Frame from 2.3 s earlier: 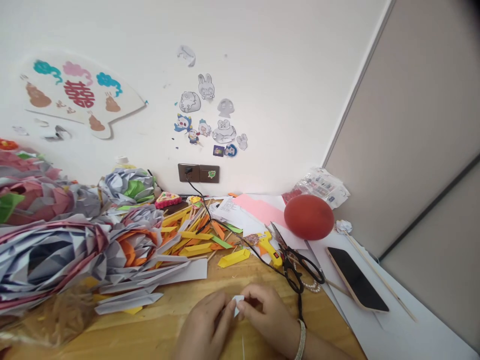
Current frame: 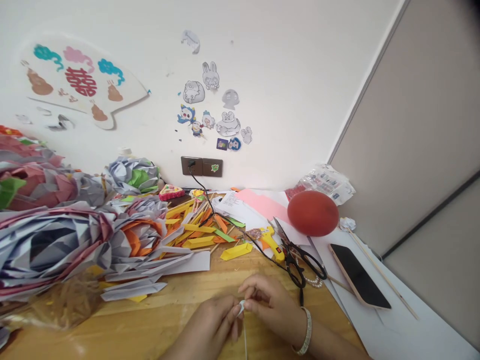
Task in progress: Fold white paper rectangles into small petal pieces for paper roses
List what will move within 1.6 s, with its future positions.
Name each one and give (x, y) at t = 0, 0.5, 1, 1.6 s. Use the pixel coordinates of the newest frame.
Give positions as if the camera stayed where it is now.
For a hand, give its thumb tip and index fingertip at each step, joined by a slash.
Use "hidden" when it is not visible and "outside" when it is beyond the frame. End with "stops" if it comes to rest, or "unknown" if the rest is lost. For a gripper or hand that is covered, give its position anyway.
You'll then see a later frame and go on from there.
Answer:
folded white paper petal: (241, 307) (245, 305) (235, 298) (242, 289)
left hand: (242, 303)/(241, 336) (240, 306)/(230, 331) (235, 301)/(228, 322) (234, 291)/(232, 308)
right hand: (244, 304)/(240, 296) (251, 300)/(242, 298) (247, 292)/(248, 304) (252, 283)/(252, 291)

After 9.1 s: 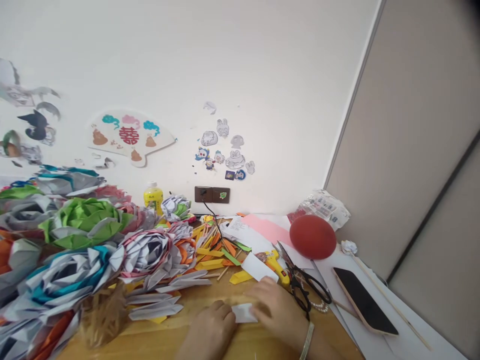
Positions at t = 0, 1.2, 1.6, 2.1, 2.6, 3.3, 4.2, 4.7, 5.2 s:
white paper rectangle folded into a petal: (245, 313) (235, 309) (235, 309) (235, 309) (235, 309) (236, 309) (236, 321) (233, 317) (233, 316)
left hand: (228, 319)/(230, 329) (247, 354)/(240, 318) (245, 356)/(239, 314) (244, 356)/(239, 315) (247, 357)/(239, 317) (217, 314)/(223, 294) (235, 316)/(239, 328) (228, 342)/(234, 348) (235, 345)/(230, 349)
right hand: (256, 305)/(247, 297) (243, 310)/(241, 307) (239, 312)/(243, 307) (240, 312)/(242, 307) (244, 314)/(246, 306) (250, 318)/(252, 307) (246, 322)/(240, 332) (238, 349)/(239, 343) (231, 344)/(238, 337)

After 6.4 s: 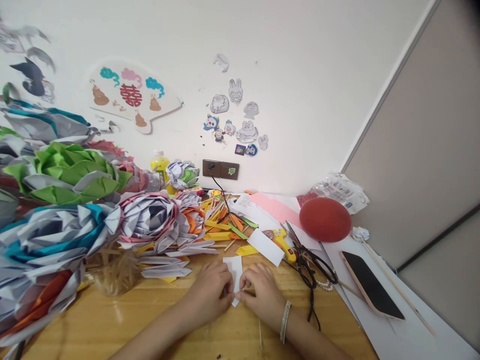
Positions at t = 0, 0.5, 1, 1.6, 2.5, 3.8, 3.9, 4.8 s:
left hand: (231, 292)/(230, 294) (232, 289)/(231, 294) (230, 292)/(231, 295) (230, 293)/(226, 288) (228, 277)/(233, 260) (235, 293)/(233, 297) (235, 292)/(233, 297) (234, 283)/(233, 290)
right hand: (238, 295)/(242, 291) (241, 289)/(241, 291) (240, 303)/(241, 293) (239, 299)/(241, 285) (238, 297)/(236, 295) (241, 294)/(242, 295) (241, 294)/(242, 294) (241, 286)/(242, 289)

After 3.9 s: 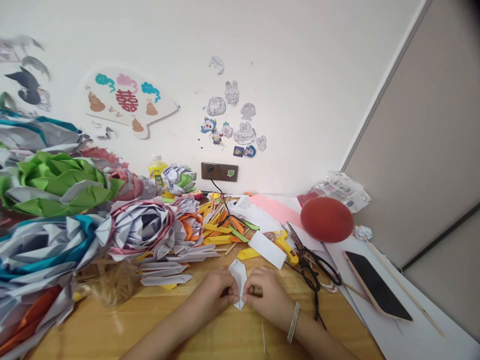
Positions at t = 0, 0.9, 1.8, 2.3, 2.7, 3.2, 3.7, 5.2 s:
white paper rectangle folded into a petal: (239, 282) (237, 277) (237, 277) (237, 277) (237, 276) (241, 278) (242, 268) (242, 272)
left hand: (237, 298)/(235, 303) (236, 288)/(235, 296) (233, 288)/(234, 294) (233, 290)/(234, 294) (233, 290)/(231, 291) (224, 270)/(235, 263) (222, 275)/(234, 271) (227, 272)/(228, 278)
right hand: (243, 299)/(245, 299) (243, 290)/(244, 294) (241, 297)/(240, 302) (250, 299)/(243, 296) (245, 312)/(237, 302) (250, 305)/(251, 308) (252, 279)/(254, 283) (256, 273)/(256, 279)

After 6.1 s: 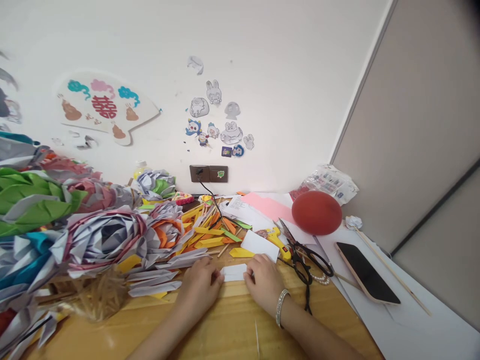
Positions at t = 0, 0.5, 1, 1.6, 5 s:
white paper rectangle folded into a petal: (235, 272) (234, 272) (234, 272) (234, 274) (237, 290)
left hand: (219, 273)/(218, 281) (218, 275)/(215, 278) (213, 277)/(212, 276) (217, 302)/(219, 279) unknown
right hand: (248, 272)/(249, 277) (237, 281)/(232, 276) (255, 277)/(246, 281) (258, 278)/(245, 280) (251, 284)/(242, 280)

